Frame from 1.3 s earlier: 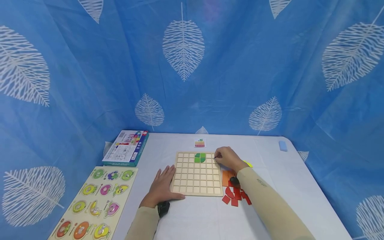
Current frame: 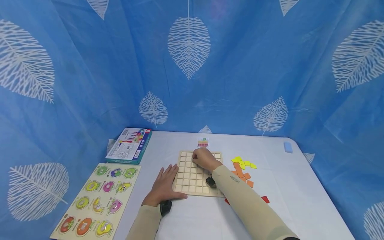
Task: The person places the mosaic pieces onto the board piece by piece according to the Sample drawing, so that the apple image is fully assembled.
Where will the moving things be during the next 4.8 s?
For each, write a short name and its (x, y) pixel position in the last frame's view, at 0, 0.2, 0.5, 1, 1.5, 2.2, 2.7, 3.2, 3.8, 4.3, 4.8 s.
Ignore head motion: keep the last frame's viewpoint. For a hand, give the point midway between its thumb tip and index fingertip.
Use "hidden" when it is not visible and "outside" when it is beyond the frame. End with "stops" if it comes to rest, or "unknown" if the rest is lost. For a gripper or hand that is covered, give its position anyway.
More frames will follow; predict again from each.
right hand: (193, 161) (193, 161) (193, 161) (193, 159) (203, 154) (229, 152) (236, 156) (235, 162) (235, 161) (233, 162) (231, 164)

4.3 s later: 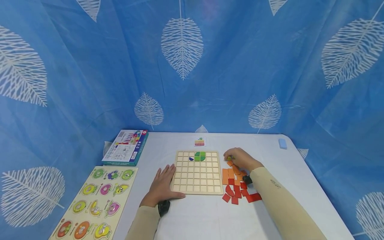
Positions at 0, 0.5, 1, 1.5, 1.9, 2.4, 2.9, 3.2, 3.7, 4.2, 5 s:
yellow mosaic tile: (229, 158) (229, 157) (227, 157) (214, 157) (197, 159) (182, 162) (178, 164) stops
right hand: (229, 160) (227, 162) (227, 160) (215, 159) (199, 161) (182, 163) (179, 165) (179, 164) (180, 164) (180, 165) (190, 161)

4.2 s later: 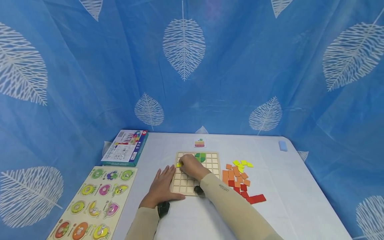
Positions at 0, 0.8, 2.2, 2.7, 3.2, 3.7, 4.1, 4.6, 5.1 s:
yellow mosaic tile: (236, 163) (236, 163) (236, 163) (237, 163) (237, 162) (235, 163) (225, 162) (206, 165) (192, 166)
right hand: (180, 166) (190, 162) (237, 165) (236, 165) (236, 166) (233, 165) (224, 163) (206, 165) (192, 166)

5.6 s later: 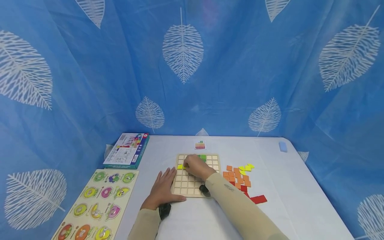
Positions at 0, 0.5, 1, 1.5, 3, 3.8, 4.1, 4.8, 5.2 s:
yellow mosaic tile: (251, 166) (251, 166) (251, 166) hidden (249, 165) (234, 158) (217, 163) (195, 167) (191, 167)
right hand: (186, 169) (186, 168) (195, 165) (228, 160) (249, 166) (234, 160) (217, 162) (194, 167) (191, 167)

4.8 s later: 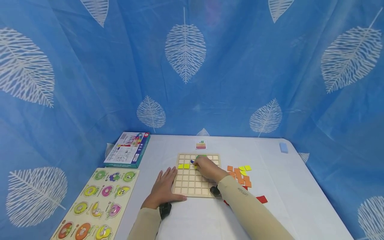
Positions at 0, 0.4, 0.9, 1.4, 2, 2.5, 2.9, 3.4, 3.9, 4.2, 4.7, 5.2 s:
yellow mosaic tile: (242, 169) (242, 169) (242, 169) (242, 169) (242, 169) (242, 169) (244, 168) (245, 168) (245, 170) (244, 170) (242, 166) (222, 163)
right hand: (195, 166) (192, 167) (191, 167) (193, 167) (227, 159) (242, 170) (243, 172) (243, 172) (245, 173) (245, 173) (242, 170) (222, 164)

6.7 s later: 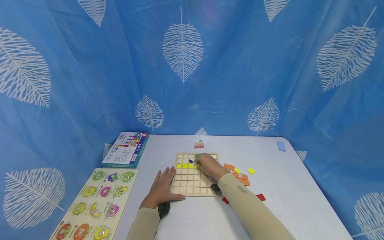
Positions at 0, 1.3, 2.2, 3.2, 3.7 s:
yellow mosaic tile: (251, 171) hidden (252, 174) (240, 169) (218, 165)
right hand: (197, 167) (232, 163) (254, 178) (241, 171) (220, 166)

